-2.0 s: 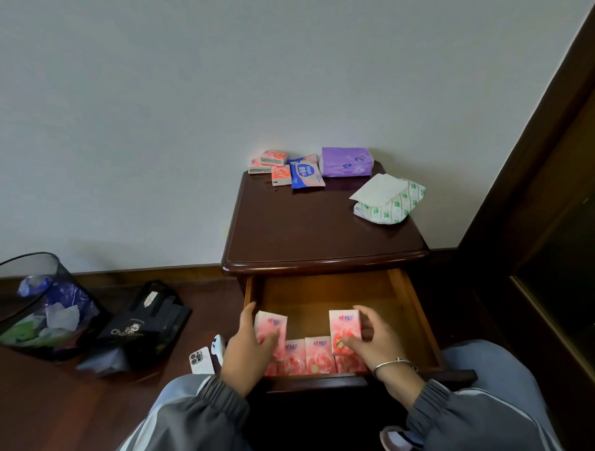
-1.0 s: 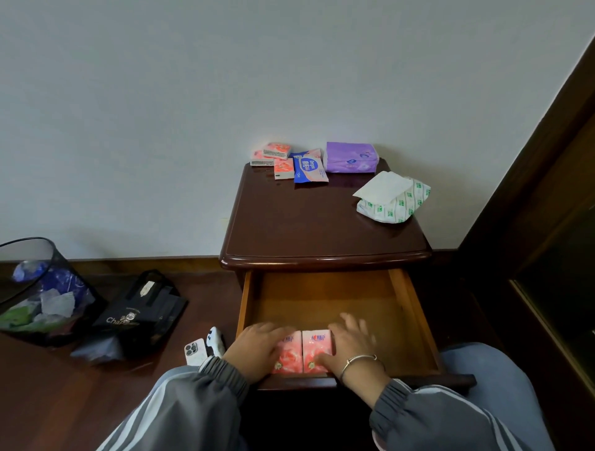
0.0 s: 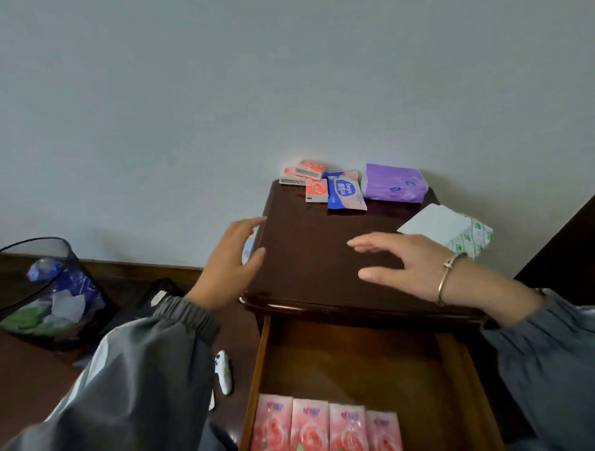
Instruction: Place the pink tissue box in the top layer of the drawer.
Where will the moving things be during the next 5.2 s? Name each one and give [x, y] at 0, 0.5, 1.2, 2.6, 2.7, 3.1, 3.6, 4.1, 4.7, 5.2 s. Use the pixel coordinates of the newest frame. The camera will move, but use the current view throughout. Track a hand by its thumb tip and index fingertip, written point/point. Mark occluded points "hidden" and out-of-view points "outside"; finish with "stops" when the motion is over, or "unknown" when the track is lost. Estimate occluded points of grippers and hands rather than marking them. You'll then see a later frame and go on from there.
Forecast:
pink pocket tissue pack: [292, 177] [292, 177] [285, 198] [386, 408] [388, 410] [385, 423] stops
pink pocket tissue pack: [311, 168] [302, 170] [297, 191] [438, 299] [451, 307] [450, 333] [408, 361] [340, 361] [329, 387] [396, 398]
pink pocket tissue pack: [316, 190] [316, 190] [308, 215] [448, 339] [459, 348] [466, 380] [448, 405] [451, 415] [423, 435] outside
left hand: [262, 247]/[266, 217] [274, 193]/[272, 165] [280, 210]/[276, 203] [414, 430]/[373, 382] [418, 430]/[374, 385] [387, 438]/[376, 405] [382, 338]/[398, 359] [346, 375]/[342, 352] [332, 400]/[330, 357] [402, 419]/[384, 356]
right hand: [357, 274]/[343, 242] [301, 205]/[303, 157] [301, 230]/[294, 193] [423, 318]/[431, 285] [439, 324]/[446, 292] [448, 352]/[456, 320] [412, 410]/[407, 353] [416, 427]/[418, 370] [428, 428]/[413, 420] [403, 399]/[409, 381]

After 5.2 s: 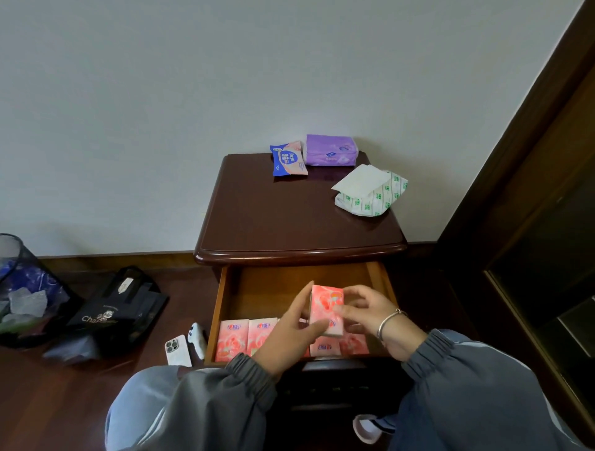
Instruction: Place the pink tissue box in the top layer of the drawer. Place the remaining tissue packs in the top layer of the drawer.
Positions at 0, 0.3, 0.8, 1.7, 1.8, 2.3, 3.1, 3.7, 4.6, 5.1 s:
pink pocket tissue pack: [326, 310] [358, 324] [352, 334] stops
blue and pink wet wipes pack: [288, 159] [288, 159] [288, 159] [288, 159] [288, 159] [283, 167] [271, 226] [265, 294] [267, 302] [270, 305]
white and green tissue pack: [370, 191] [370, 191] [370, 191] [353, 187] [353, 187] [352, 186] [346, 192] [363, 254] [342, 286] [339, 286]
left hand: [327, 319]/[315, 279] [299, 352]/[304, 330] [299, 363]/[304, 354] [283, 195]/[279, 178] [290, 187]/[284, 168] [291, 179]/[284, 184] [283, 264]/[274, 215] [253, 310]/[266, 282] [271, 321]/[266, 307] [273, 323]/[267, 309]
right hand: [330, 308]/[335, 296] [362, 321]/[366, 305] [350, 332]/[358, 312] [336, 209]/[346, 194] [336, 209]/[345, 194] [336, 210]/[345, 193] [332, 229]/[341, 200] [376, 272]/[367, 262] [356, 299]/[346, 295] [343, 312]/[340, 302]

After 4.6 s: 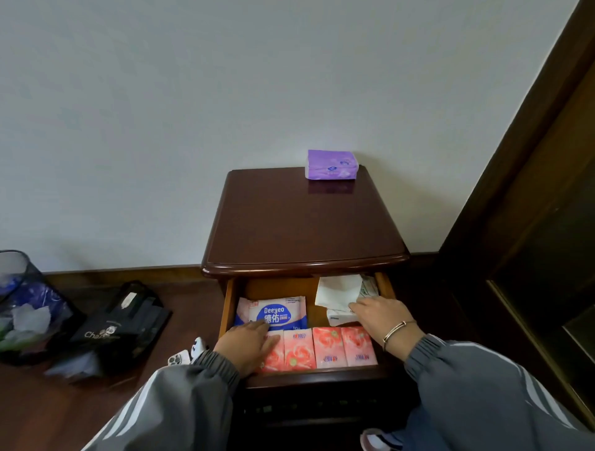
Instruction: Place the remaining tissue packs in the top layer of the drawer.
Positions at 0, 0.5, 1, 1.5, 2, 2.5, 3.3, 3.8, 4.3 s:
purple tissue pack: [332, 165] [332, 165] [332, 165] [332, 165] [334, 163] [307, 169] [324, 313] [280, 302] [269, 306]
left hand: [277, 333]/[272, 320] [279, 335]/[272, 321] [280, 330]/[279, 313] [282, 202]/[283, 189] [316, 177]/[322, 164] [288, 186]/[288, 183] [307, 338]/[310, 323] [229, 341]/[211, 324] [246, 362]/[223, 318]
right hand: [361, 310]/[351, 307] [348, 323]/[345, 313] [351, 308]/[350, 307] [356, 219]/[369, 202] [352, 224]/[365, 206] [353, 222]/[365, 207] [356, 322]/[354, 310] [308, 306]/[307, 295] [314, 320]/[318, 291]

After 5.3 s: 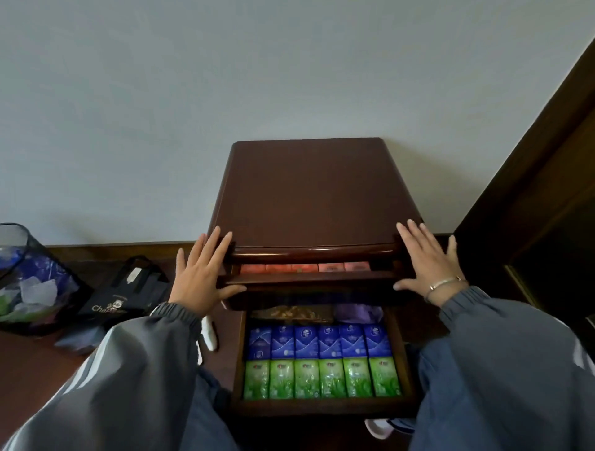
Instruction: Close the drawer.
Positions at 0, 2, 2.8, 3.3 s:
wooden drawer with blue and green packs: [321, 358] [316, 346] [317, 308] [314, 292]
left hand: [246, 288]/[228, 234] [228, 381]/[261, 396] [231, 327]/[254, 336] [233, 296]/[257, 294]
right hand: [391, 286]/[402, 220] [411, 365]/[384, 382] [417, 322]/[386, 335] [408, 292]/[376, 296]

